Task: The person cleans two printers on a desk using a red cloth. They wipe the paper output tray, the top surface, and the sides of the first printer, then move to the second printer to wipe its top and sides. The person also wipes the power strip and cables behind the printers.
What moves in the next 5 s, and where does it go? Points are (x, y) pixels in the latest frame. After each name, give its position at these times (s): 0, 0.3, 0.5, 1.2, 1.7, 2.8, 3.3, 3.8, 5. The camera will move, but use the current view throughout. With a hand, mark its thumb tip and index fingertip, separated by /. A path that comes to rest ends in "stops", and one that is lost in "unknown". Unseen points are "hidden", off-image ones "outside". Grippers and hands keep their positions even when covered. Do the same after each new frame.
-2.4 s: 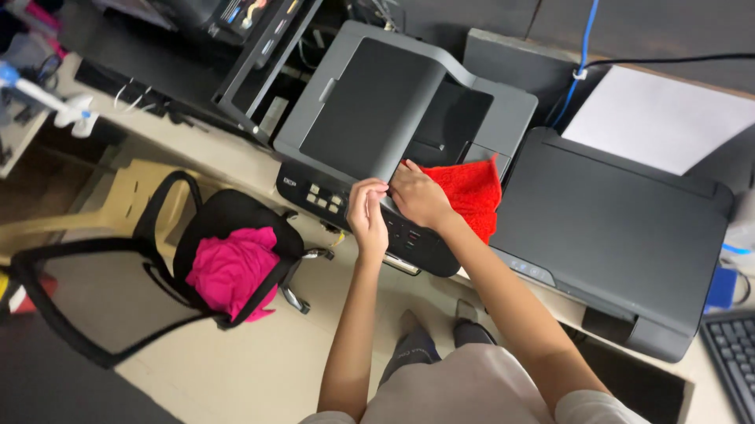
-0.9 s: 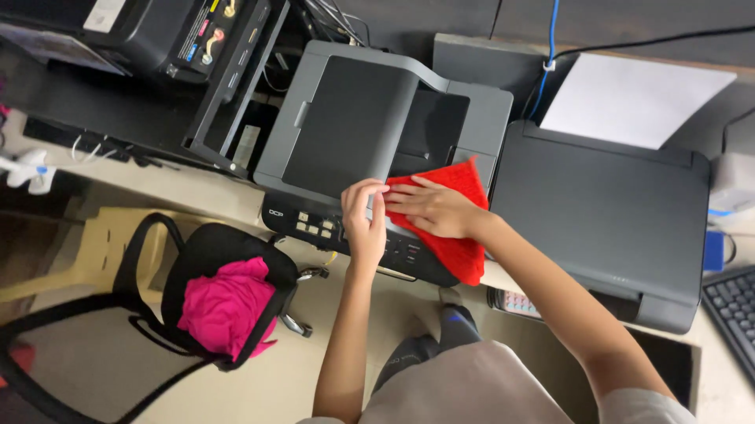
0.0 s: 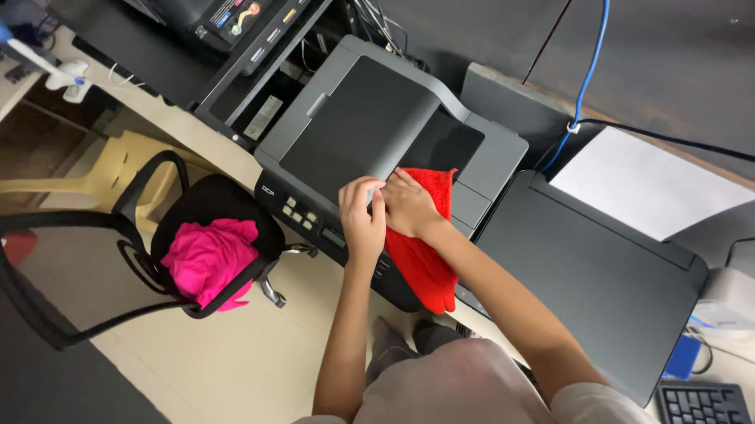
red cloth: (422, 236) (425, 236) (426, 234) (432, 233) (436, 230) (455, 218) (472, 194) (481, 203) (473, 173)
left hand: (378, 192)/(381, 184) (379, 196)/(380, 187) (380, 196)/(380, 187) (384, 194)/(385, 184) (387, 195)/(386, 184) (391, 196)/(389, 184) (393, 196)/(392, 184) (394, 198)/(394, 185) (408, 204)/(412, 195)
right hand: (375, 204)/(374, 191) (381, 199)/(386, 176) (394, 218)/(402, 179) (380, 202)/(382, 172) (397, 208)/(394, 176) (444, 216)/(431, 187) (441, 177)/(414, 157) (486, 168)/(471, 160) (416, 175)/(404, 156)

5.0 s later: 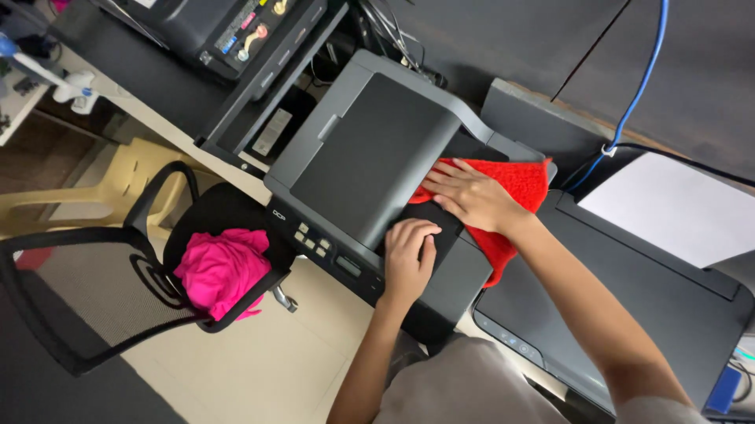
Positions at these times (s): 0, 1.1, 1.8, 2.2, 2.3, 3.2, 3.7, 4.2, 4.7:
left hand: (430, 237)/(435, 228) (446, 226)/(448, 211) (445, 227)/(448, 213) (445, 227)/(449, 213) (445, 227)/(449, 213) (443, 223)/(448, 212) (440, 222)/(443, 212) (441, 220)/(445, 209) (443, 222)/(449, 213)
right hand: (437, 201)/(424, 179) (451, 172)/(441, 157) (476, 182)/(469, 158) (436, 169)/(437, 146) (436, 169)/(437, 143) (452, 184)/(439, 166) (441, 168)/(442, 138) (462, 155)/(469, 118) (503, 153)/(523, 129)

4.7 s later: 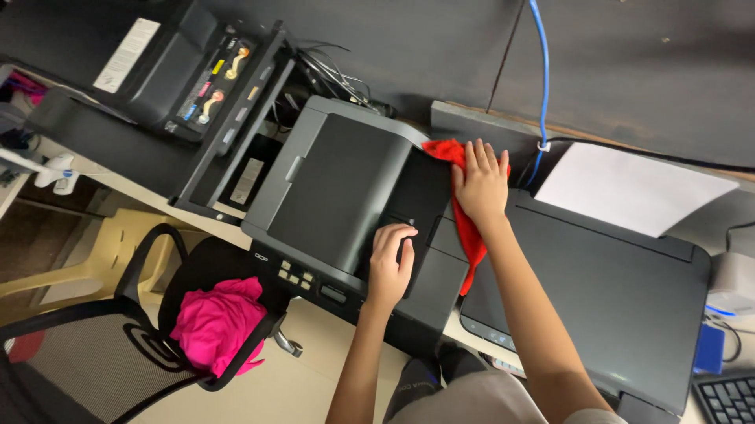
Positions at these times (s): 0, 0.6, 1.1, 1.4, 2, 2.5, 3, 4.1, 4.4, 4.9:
red cloth: (470, 203) (433, 179) (420, 175) (419, 178) (418, 179) (407, 178) (404, 173) (386, 177) (361, 189) (407, 156)
left hand: (408, 240)/(411, 231) (323, 214)/(317, 196) (314, 201)/(312, 183) (314, 203)/(312, 184) (317, 206)/(316, 190) (318, 207)/(315, 191) (294, 198)/(299, 193) (265, 222)/(260, 209) (263, 227)/(261, 214) (265, 223)/(258, 206)
right hand: (456, 166)/(470, 141) (343, 147)/(339, 121) (314, 113)/(308, 105) (340, 125)/(341, 112) (331, 130)/(335, 112) (321, 138)/(315, 115) (291, 164)/(298, 161) (278, 207)/(284, 201) (275, 255)/(254, 238) (322, 144)/(312, 120)

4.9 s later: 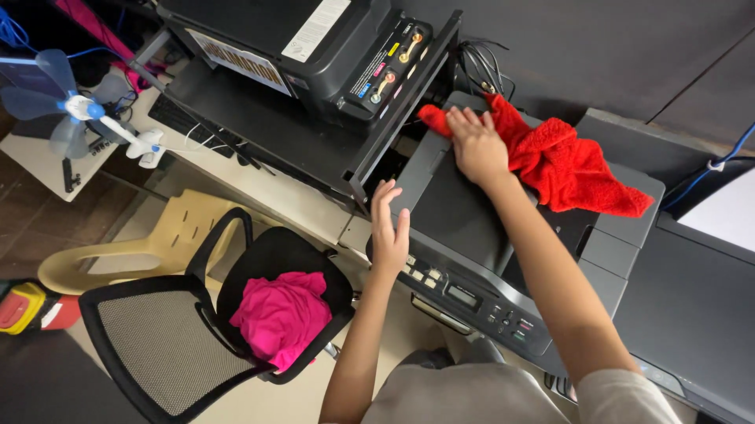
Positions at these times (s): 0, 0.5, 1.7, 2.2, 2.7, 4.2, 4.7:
red cloth: (552, 163) (545, 171) (502, 187) (502, 186) (500, 201) (562, 232) (514, 202)
left hand: (404, 209)/(399, 190) (411, 208)/(408, 192) (362, 233)/(363, 225) (383, 228)/(370, 211) (442, 268)/(416, 241) (490, 282)/(461, 249) (431, 216)/(412, 183)
right hand: (455, 139)/(450, 113) (441, 167)/(441, 155) (389, 238)/(369, 217) (385, 223)/(374, 191) (429, 271)/(409, 242) (484, 285)/(475, 248) (421, 194)/(422, 157)

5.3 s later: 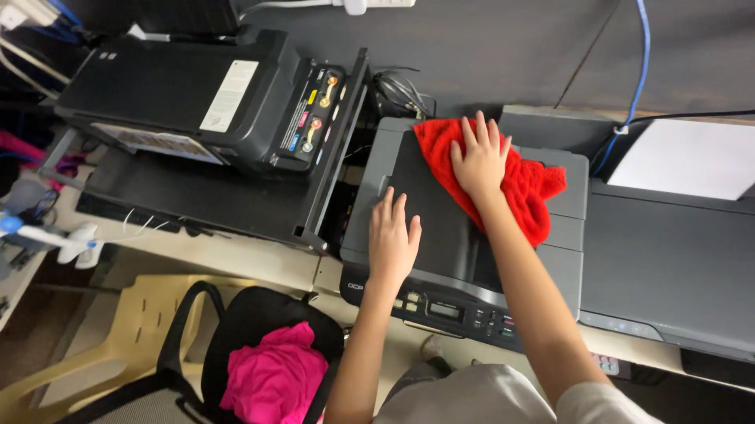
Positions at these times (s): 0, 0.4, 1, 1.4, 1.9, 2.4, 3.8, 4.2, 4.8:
red cloth: (495, 183) (507, 242) (544, 206) (620, 153) (655, 82) (509, 99) (452, 229) (450, 226) (475, 205)
black document feeder flap of the printer: (436, 210) (436, 210) (456, 199) (546, 203) (554, 233) (548, 224) stops
left hand: (416, 219)/(400, 195) (421, 206)/(403, 183) (425, 208)/(428, 172) (560, 242)/(587, 213) (607, 263)/(618, 222) (484, 137)/(478, 118) (412, 198)/(414, 186) (418, 183)/(426, 176) (455, 219)/(462, 206)
right hand: (452, 144)/(465, 117) (425, 255)/(443, 213) (511, 173)/(513, 167) (668, 124)/(657, 107) (753, 33)/outside outside (460, 158)/(460, 152) (453, 174)/(458, 149) (481, 137)/(486, 127)

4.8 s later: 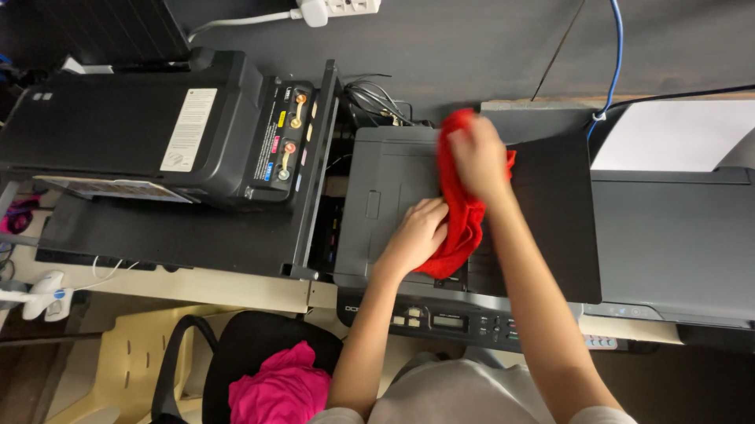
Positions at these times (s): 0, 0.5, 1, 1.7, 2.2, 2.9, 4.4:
red cloth: (460, 206) (451, 219) (452, 195) (448, 185) (454, 192) (454, 184) (464, 194)
left hand: (442, 223)/(447, 209) (376, 195)/(376, 188) (367, 199)/(360, 187) (364, 195)/(362, 188) (360, 192)/(360, 186) stops
right hand: (456, 135)/(460, 124) (430, 157)/(431, 146) (400, 155)/(399, 151) (391, 157)/(380, 149) (392, 184)/(381, 171) (391, 163)/(389, 151) (442, 152)/(441, 148)

